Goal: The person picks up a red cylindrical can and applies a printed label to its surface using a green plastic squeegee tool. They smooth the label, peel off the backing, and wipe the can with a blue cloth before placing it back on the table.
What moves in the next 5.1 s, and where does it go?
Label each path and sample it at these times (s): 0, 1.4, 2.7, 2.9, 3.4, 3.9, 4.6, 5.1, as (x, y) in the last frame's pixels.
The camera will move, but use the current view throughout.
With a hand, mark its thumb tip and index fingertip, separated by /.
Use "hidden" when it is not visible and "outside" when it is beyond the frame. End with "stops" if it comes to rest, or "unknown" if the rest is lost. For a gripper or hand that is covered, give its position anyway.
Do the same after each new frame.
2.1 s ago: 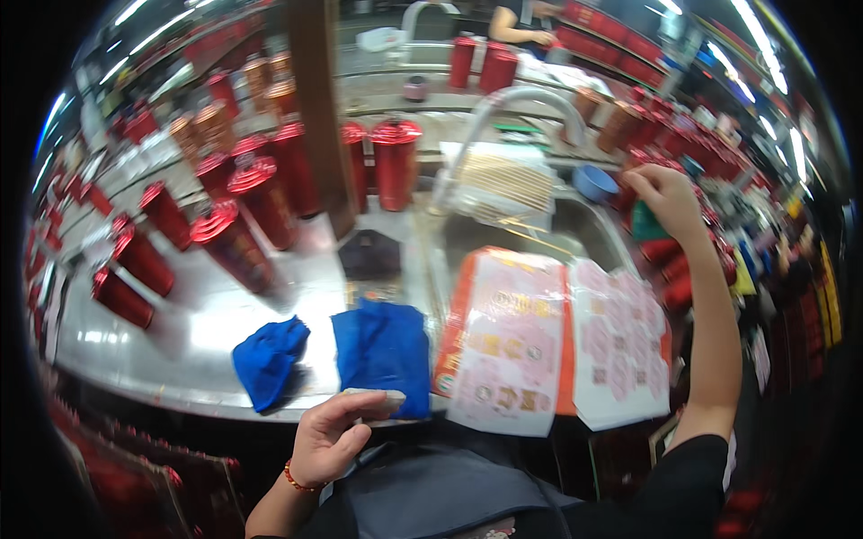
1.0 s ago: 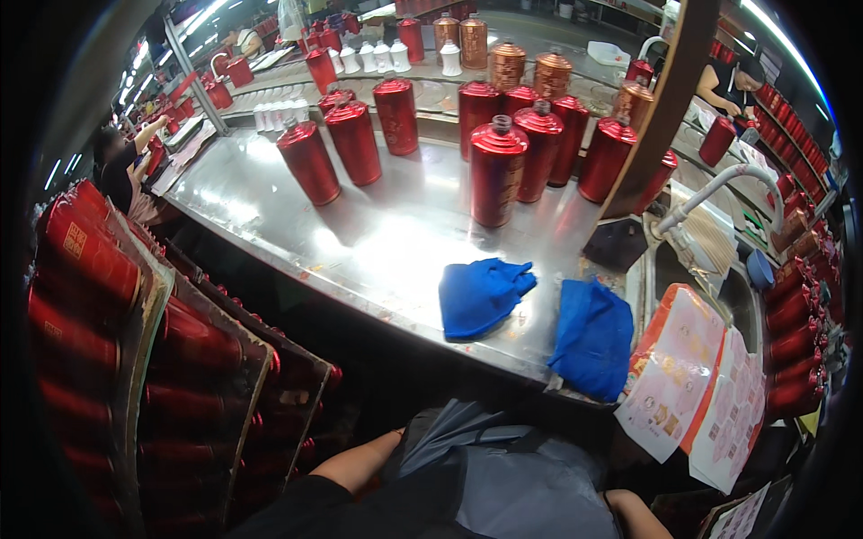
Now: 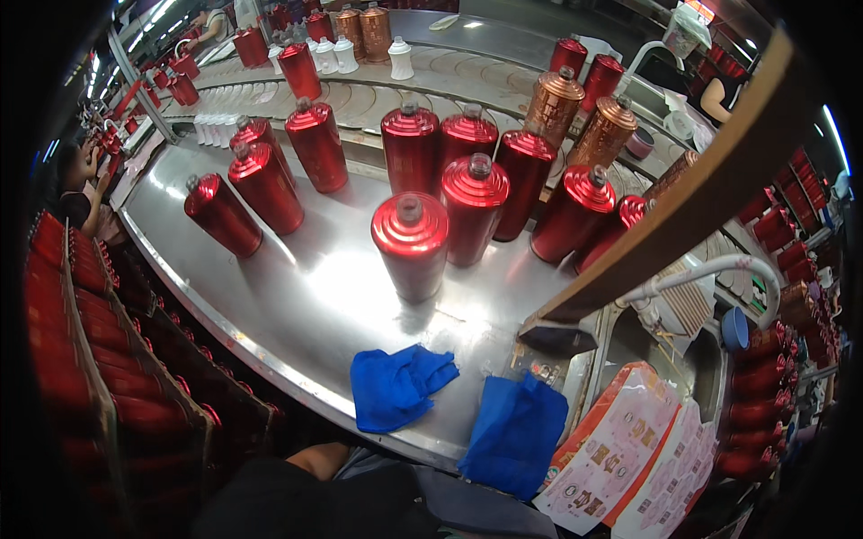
red cylindrical bottle: (299, 73) (299, 73) (299, 73) (299, 73) (563, 106) (760, 312) (513, 378) (475, 358)
green plastic squeegee: hidden hidden (661, 129) (577, 97) (582, 108) (803, 399) (594, 429) (577, 430)
left hand: (397, 391)/(394, 385) (377, 395)/(379, 380) (497, 400)/(523, 392) (501, 411)/(521, 398) (501, 410)/(519, 398) (531, 445)/(563, 401) (551, 389)/(553, 373) (528, 373)/(540, 363)
right hand: (512, 476)/(516, 478) (538, 478)/(541, 481) (632, 82)/(636, 58) (544, 69)/(552, 35) (569, 71)/(589, 68) (827, 309)/(826, 276) (567, 393)/(567, 352) (563, 394)/(558, 348)

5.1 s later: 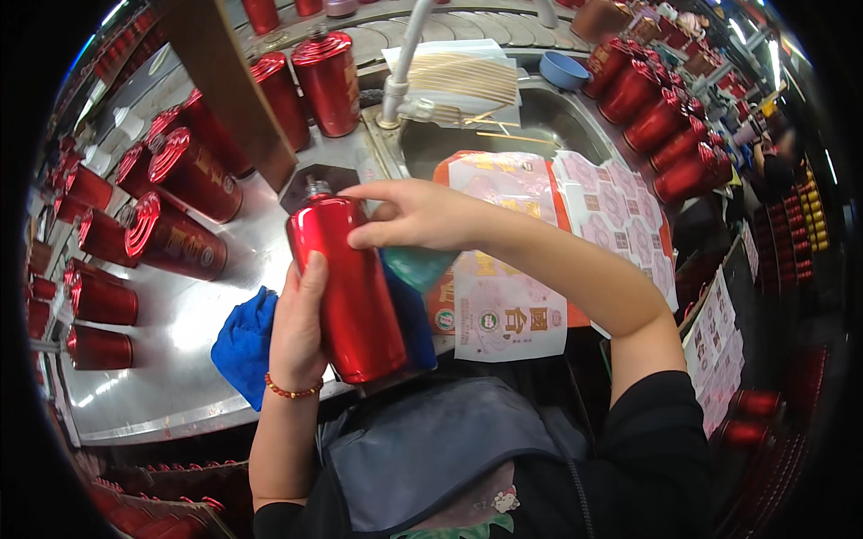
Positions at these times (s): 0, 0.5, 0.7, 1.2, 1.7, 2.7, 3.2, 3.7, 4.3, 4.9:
red cylindrical bottle: (347, 286) (341, 270) (342, 272) (350, 269) (347, 274) (347, 276) (353, 271) (349, 272) (356, 269) (358, 268)
green plastic squeegee: (419, 265) (517, 157) (519, 164) (546, 152) (549, 287) (412, 264) (445, 245) (424, 302) (435, 299) (440, 297)
printed label with gold characters: (495, 167) (495, 167) (498, 168) (515, 166) (440, 286) (332, 268) (339, 259) stops
left hand: (307, 252)/(335, 237) (317, 234)/(318, 218) (320, 234)/(316, 215) (343, 247)/(321, 211) (336, 240)/(306, 204) (346, 271)/(320, 219) (363, 294)/(301, 235) (364, 287)/(302, 234) (374, 290)/(301, 235) (378, 294)/(302, 241)
right hand: (348, 242)/(332, 210) (474, 148)/(474, 139) (484, 166)/(481, 158) (501, 137)/(510, 124) (495, 253)/(506, 239) (350, 229)/(367, 219) (386, 199)/(387, 209) (370, 255)/(370, 237) (370, 256)/(378, 240) (372, 263)/(374, 249)

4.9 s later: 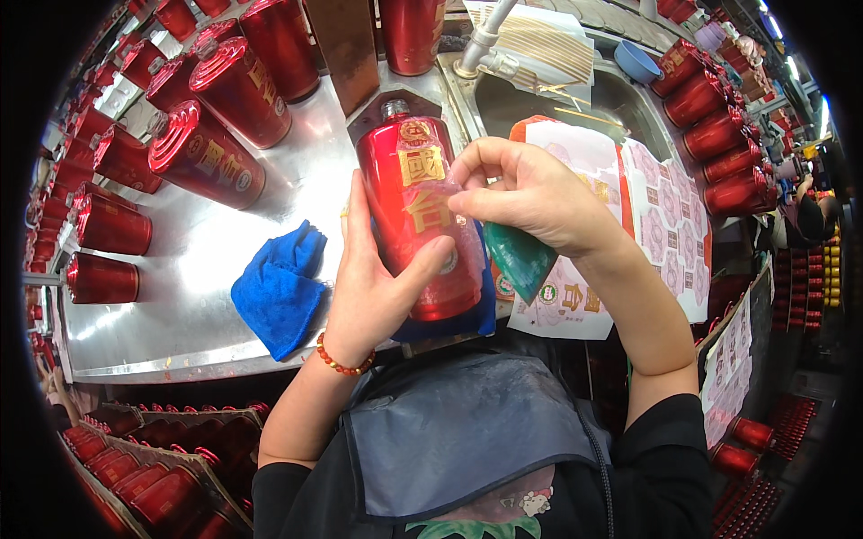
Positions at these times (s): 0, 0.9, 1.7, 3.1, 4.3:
green plastic squeegee: (519, 257) (509, 247) (512, 293) (537, 295) (521, 285)
printed label with gold characters: (430, 194) (427, 196) (410, 197) (419, 198) (420, 201)
left hand: (446, 244)/(360, 175) (404, 138)/(370, 115) (397, 193)/(354, 146) (436, 263)/(358, 175) (437, 267)/(360, 174)
right hand: (452, 208)/(452, 193) (448, 190)/(451, 165) (456, 230)/(458, 212) (466, 247)/(462, 249) (462, 227)/(456, 225)

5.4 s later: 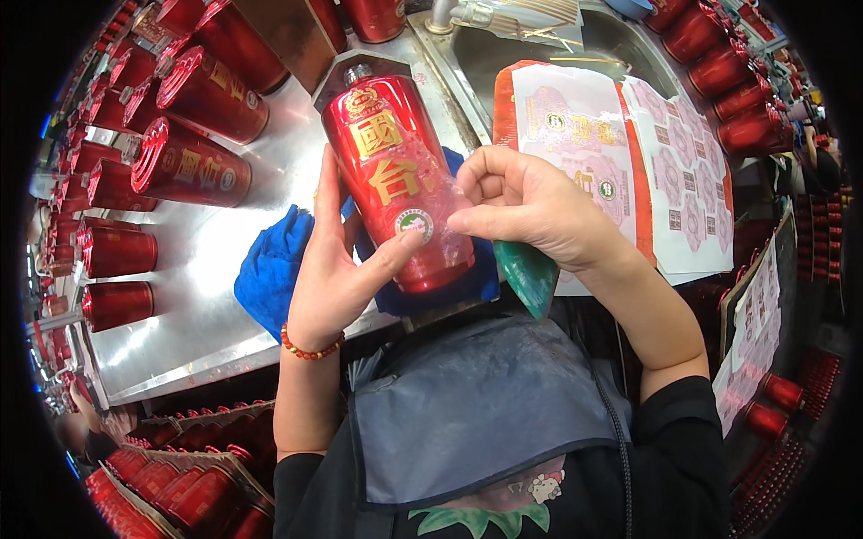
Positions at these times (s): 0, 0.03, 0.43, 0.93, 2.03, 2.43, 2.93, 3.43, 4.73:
green plastic squeegee: (529, 275) (528, 275) (529, 263) (508, 274) (519, 282) (515, 288) (510, 277) (506, 278) (508, 286)
left hand: (419, 233)/(337, 148) (420, 233)/(337, 147) (421, 232)/(337, 146) (347, 108)/(348, 99) (384, 212)/(354, 167) (384, 216)/(361, 167) (354, 99)/(359, 96) (348, 97)/(362, 92) (361, 147)/(368, 119)
right hand: (454, 218)/(459, 205) (454, 217)/(456, 205) (455, 213)/(459, 217) (441, 225)/(449, 154) (447, 235)/(453, 152) (443, 247)/(452, 151) (446, 214)/(441, 159) (440, 210)/(438, 157) (437, 240)/(446, 160)

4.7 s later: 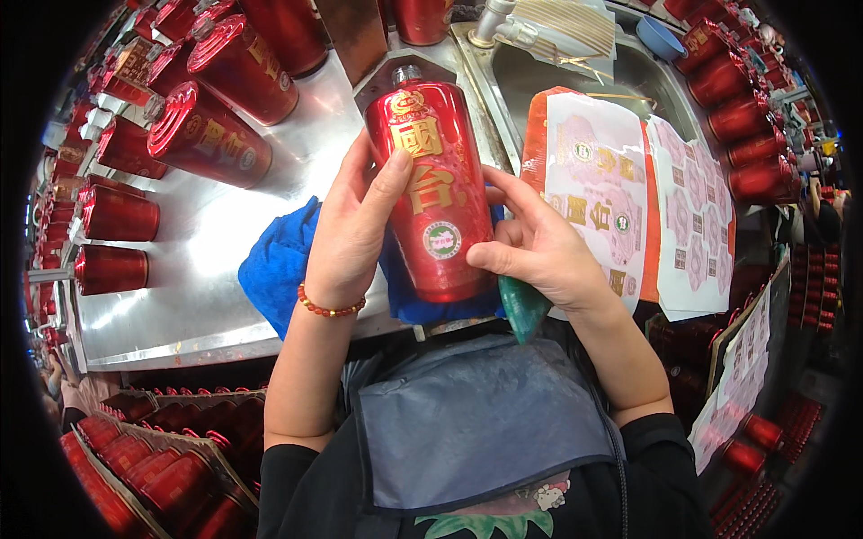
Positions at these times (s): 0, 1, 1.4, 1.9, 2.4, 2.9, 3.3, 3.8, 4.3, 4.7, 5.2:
red cylindrical bottle: (431, 189) (435, 184) (433, 184) (432, 183) (437, 181) (440, 174) (445, 186) (442, 191) (442, 188) (445, 176) (442, 183)
green plastic squeegee: (523, 306) (532, 286) (549, 206) (532, 184) (566, 238) (543, 240) (454, 332) (442, 331) (464, 337) (509, 260) (564, 164)
printed label with gold characters: (430, 175) (435, 169) (430, 166) (429, 166) (437, 166) (452, 159) (469, 165) (473, 166) (469, 165) (453, 159) (442, 168)
left hand: (401, 149)/(406, 121) (421, 212)/(396, 162) (428, 213)/(399, 159) (435, 216)/(411, 162) (449, 253)/(391, 157) (469, 271)/(382, 155) (470, 266)/(391, 168) (468, 256)/(392, 169) (468, 266)/(395, 170) (455, 273)/(391, 175) (451, 281)/(389, 178)
right hand: (463, 252)/(475, 174) (479, 212)/(472, 166) (555, 144)/(513, 147) (532, 207)/(529, 167) (559, 254)/(550, 222) (537, 281)/(505, 255) (504, 317)/(457, 303) (488, 327)/(434, 313) (512, 324)/(459, 325) (525, 285)/(489, 271) (558, 164)/(553, 142)

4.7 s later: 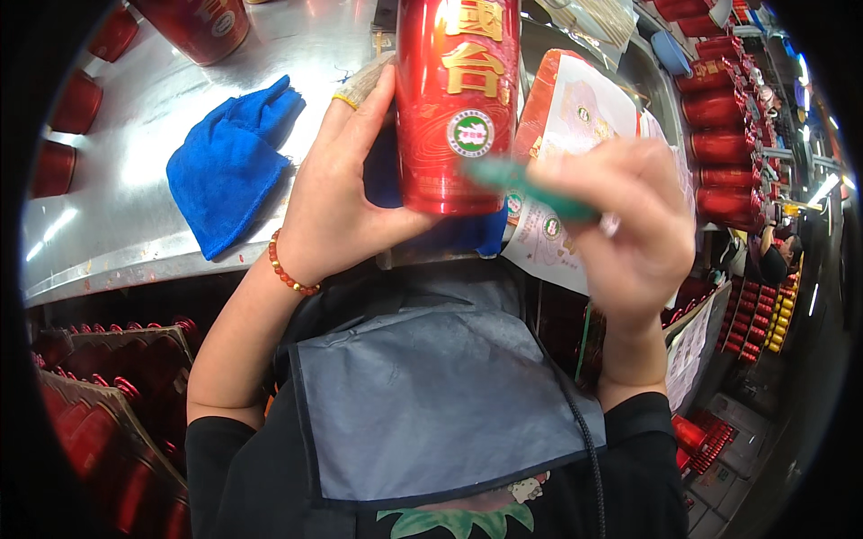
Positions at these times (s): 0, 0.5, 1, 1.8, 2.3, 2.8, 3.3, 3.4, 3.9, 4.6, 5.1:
red cylindrical bottle: (457, 88) (447, 97) (453, 105) (451, 98) stops
green plastic squeegee: (529, 186) (582, 117) (595, 69) (538, 174) (541, 174) (532, 163) (546, 153) (545, 135) (535, 109) (533, 11) outside
printed label with gold characters: (472, 73) (453, 81) (463, 94) (472, 86) (469, 84) (463, 87) (461, 88) (462, 88) (464, 95) (468, 98) (471, 96)
left hand: (434, 200)/(396, 69) (425, 210)/(392, 72) (434, 218)/(392, 72) (444, 216)/(392, 45) (445, 244)/(386, 41) (470, 10)/outside outside outside (463, 24)/outside (468, 19)/(436, 4) (488, 88)/(407, 3)
right hand: (532, 222)/(514, 190) (579, 114)/(575, 94) (587, 60)/(592, 43) (485, 84)/(493, 47) (493, 80)/(489, 47) (477, 69)/(475, 43) (497, 55)/(484, 39) (500, 42)/(487, 29) (485, 16)/(467, 20) (526, 5)/outside (519, 8)/outside

